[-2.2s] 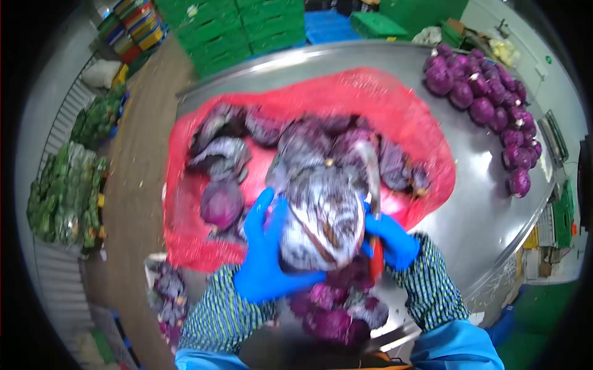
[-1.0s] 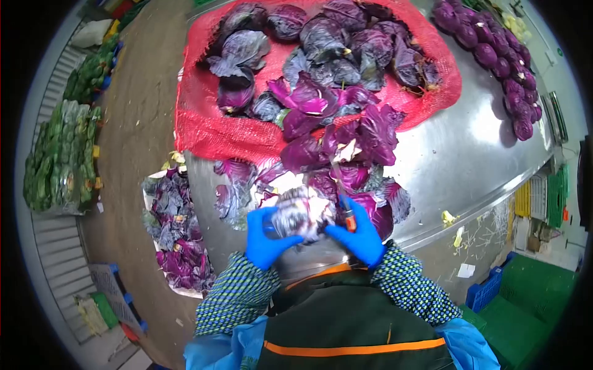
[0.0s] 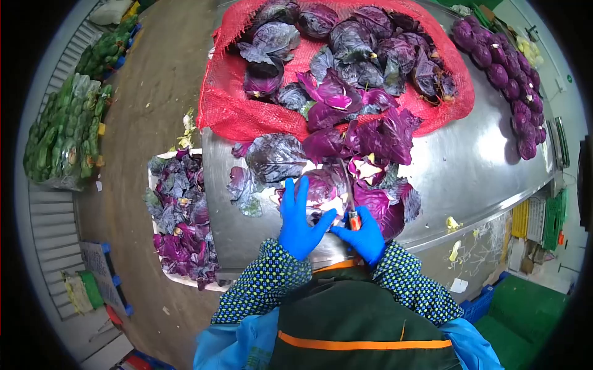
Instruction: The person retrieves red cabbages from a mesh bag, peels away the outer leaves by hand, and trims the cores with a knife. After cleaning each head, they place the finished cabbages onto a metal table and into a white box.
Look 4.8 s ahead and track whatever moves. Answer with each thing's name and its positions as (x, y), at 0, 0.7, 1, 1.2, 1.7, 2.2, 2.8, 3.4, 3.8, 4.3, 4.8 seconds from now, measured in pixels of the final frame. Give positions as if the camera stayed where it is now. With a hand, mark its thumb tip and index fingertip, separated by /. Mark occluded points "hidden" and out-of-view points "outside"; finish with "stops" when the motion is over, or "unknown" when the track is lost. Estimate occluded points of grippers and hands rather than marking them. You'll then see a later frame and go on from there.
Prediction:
curved knife with red handle: (351, 199) (419, 176) (345, 197) (344, 197) (358, 178) (437, 217) (356, 212) (353, 227) (424, 216) (440, 204) (336, 219)
red cabbage head: (322, 192) (329, 180) (326, 217) (333, 218) (310, 222) (344, 201) (330, 227) (324, 225) (346, 197) (326, 207) (322, 229)
left hand: (327, 214)/(302, 181) (348, 198)/(309, 159) (338, 238)/(312, 195) (346, 237)/(324, 197) (304, 245)/(292, 197) (335, 222)/(314, 194) (328, 248)/(317, 219) (329, 242)/(325, 237) (246, 225)/(236, 213) (331, 231)/(313, 171) (331, 250)/(301, 206)
right hand: (333, 229)/(345, 217) (409, 164)/(415, 143) (356, 220)/(356, 199) (354, 215)/(352, 195) (361, 198)/(366, 199) (430, 217)/(425, 221) (344, 237)/(357, 207) (344, 228)/(350, 219) (401, 223)/(410, 217) (436, 197)/(440, 180) (356, 244)/(349, 225)

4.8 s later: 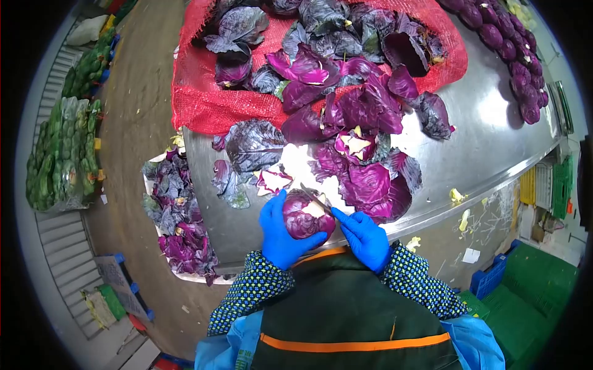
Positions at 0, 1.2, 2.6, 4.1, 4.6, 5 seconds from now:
curved knife with red handle: (322, 204) (323, 181) (399, 227) (364, 198) (378, 184) (367, 201)
red cabbage head: (308, 216) (282, 208) (389, 161) (519, 98) stops
red cabbage head: (242, 26) (242, 26) (242, 26) (317, 189) (330, 186) (330, 180)
left hand: (320, 237)/(283, 194) (299, 252)/(252, 235) (378, 241)/(348, 163) (303, 201)/(311, 152) (343, 211)/(314, 166) (344, 195)/(310, 165)
right hand: (346, 229)/(336, 210) (327, 221)/(326, 203) (403, 170)/(401, 145) (351, 175)/(353, 165) (382, 218)/(390, 189) (363, 208)/(370, 202)

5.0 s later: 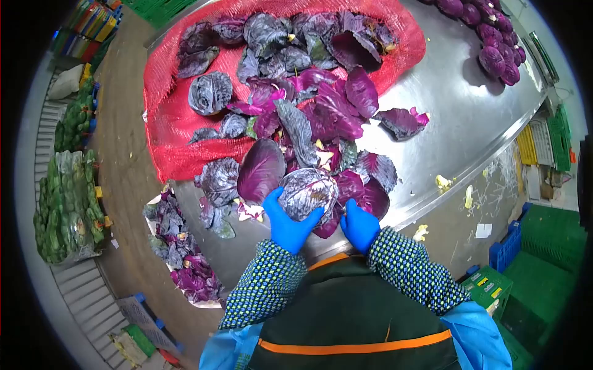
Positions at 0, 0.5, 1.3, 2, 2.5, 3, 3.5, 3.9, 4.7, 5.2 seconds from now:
curved knife with red handle: (344, 209) (343, 193) (305, 172) (373, 188) (325, 201) (309, 197) (296, 194) (319, 215) (330, 189) (284, 209)
red cabbage head: (308, 194) (301, 213) (283, 240) (306, 198) (288, 224) (287, 227) (276, 235) (275, 235) (281, 248) (259, 244)
left hand: (315, 210)/(277, 188) (279, 217)/(270, 210) (290, 252)/(269, 232) (301, 212)/(294, 192) (315, 242)/(274, 206) (301, 246)/(266, 210) (294, 251)/(258, 219) (293, 260)/(256, 213) (299, 267)/(268, 224) (290, 259)/(233, 229)
right hand: (340, 217)/(347, 210) (332, 210)/(339, 196) (301, 198)/(302, 191) (347, 191)/(346, 182) (318, 221)/(322, 199) (321, 220)/(316, 205) (302, 208)/(300, 190) (307, 226)/(305, 210) (318, 207)/(321, 200) (297, 245)/(286, 217)

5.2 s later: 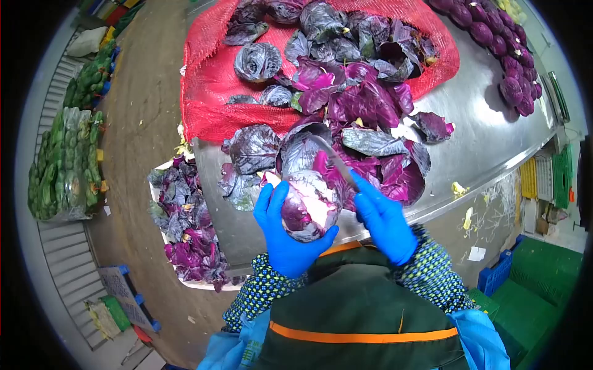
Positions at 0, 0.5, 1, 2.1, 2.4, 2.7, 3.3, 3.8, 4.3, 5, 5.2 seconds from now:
curved knife with red handle: (343, 171) (366, 197) (334, 182) (378, 202) (375, 254) (347, 175) (330, 203) (368, 174) (376, 170) (366, 168) (358, 146)
red cabbage head: (309, 205) (317, 216) (310, 210) (345, 209) (359, 202) (340, 221) (328, 210) (318, 227) (311, 208) (312, 221) (303, 215)
left hand: (332, 229)/(283, 186) (334, 243)/(286, 194) (333, 241)/(277, 190) (324, 235)/(328, 193) (279, 216)/(273, 188) (332, 258)/(350, 199) (342, 228)/(308, 193) (330, 251)/(296, 202) (331, 234)/(276, 191) (322, 258)/(285, 191) (284, 243)/(278, 187)
right hand: (349, 210)/(344, 180) (344, 202)/(349, 184) (345, 214)/(356, 198) (378, 194)/(350, 183) (378, 187)/(350, 177) (346, 181)/(332, 187) (354, 227)/(345, 204) (351, 177)/(351, 181) (359, 200)/(362, 190) (361, 194)/(361, 168) (344, 167)/(344, 167)

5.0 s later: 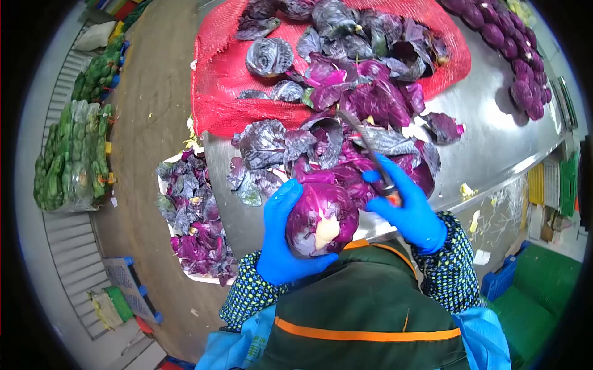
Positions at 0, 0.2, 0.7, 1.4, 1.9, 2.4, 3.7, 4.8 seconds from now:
curved knife with red handle: (377, 166) (370, 144) (366, 175) (418, 206) (466, 157) (357, 149) (381, 169) (346, 177)
red cabbage head: (322, 218) (312, 211) (316, 188) (409, 165) (521, 91) stops
red cabbage head: (270, 57) (270, 57) (270, 57) (270, 57) (274, 51) (305, 156) (324, 184) (326, 185)
left hand: (330, 255)/(295, 187) (293, 239)/(288, 183) (257, 207)/(281, 177) (413, 213)/(390, 147) (285, 60)/(250, 39) (300, 183)/(279, 133) (332, 205)/(313, 170) (340, 200)/(314, 167)
right hand: (372, 193)/(372, 166) (356, 165)/(356, 165) (345, 203)/(342, 167) (429, 154)/(421, 138) (475, 141)/(462, 133) (339, 171)/(330, 143) (368, 186)/(372, 181) (350, 189)/(352, 164)

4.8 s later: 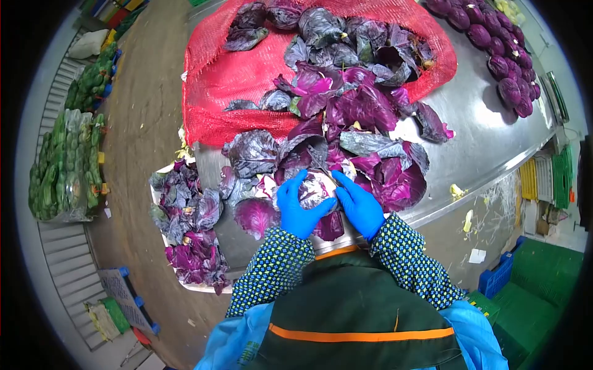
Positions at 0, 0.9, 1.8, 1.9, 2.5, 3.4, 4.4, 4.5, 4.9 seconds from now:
curved knife with red handle: (334, 182) (374, 183) (394, 184) (403, 174) (333, 205) (382, 175) (343, 224) (281, 214) (335, 218)
red cabbage head: (314, 191) (317, 233) (328, 244) (320, 259) (329, 217) (318, 240) (289, 196) (289, 193) (265, 199)
left hand: (328, 205)/(302, 174) (294, 238)/(284, 180) (315, 261)/(310, 202) (304, 258)/(307, 200) (341, 238)/(310, 198) (313, 269)/(293, 199) (257, 209)/(277, 182) (262, 212)/(269, 185) (291, 213)/(233, 191)
right hand: (338, 194)/(339, 170) (366, 178)/(359, 165) (380, 174)/(377, 174) (390, 164)/(382, 165) (359, 228)/(350, 208) (367, 178)/(370, 175) (324, 223)/(323, 182) (309, 234)/(302, 200) (309, 223)/(318, 206)

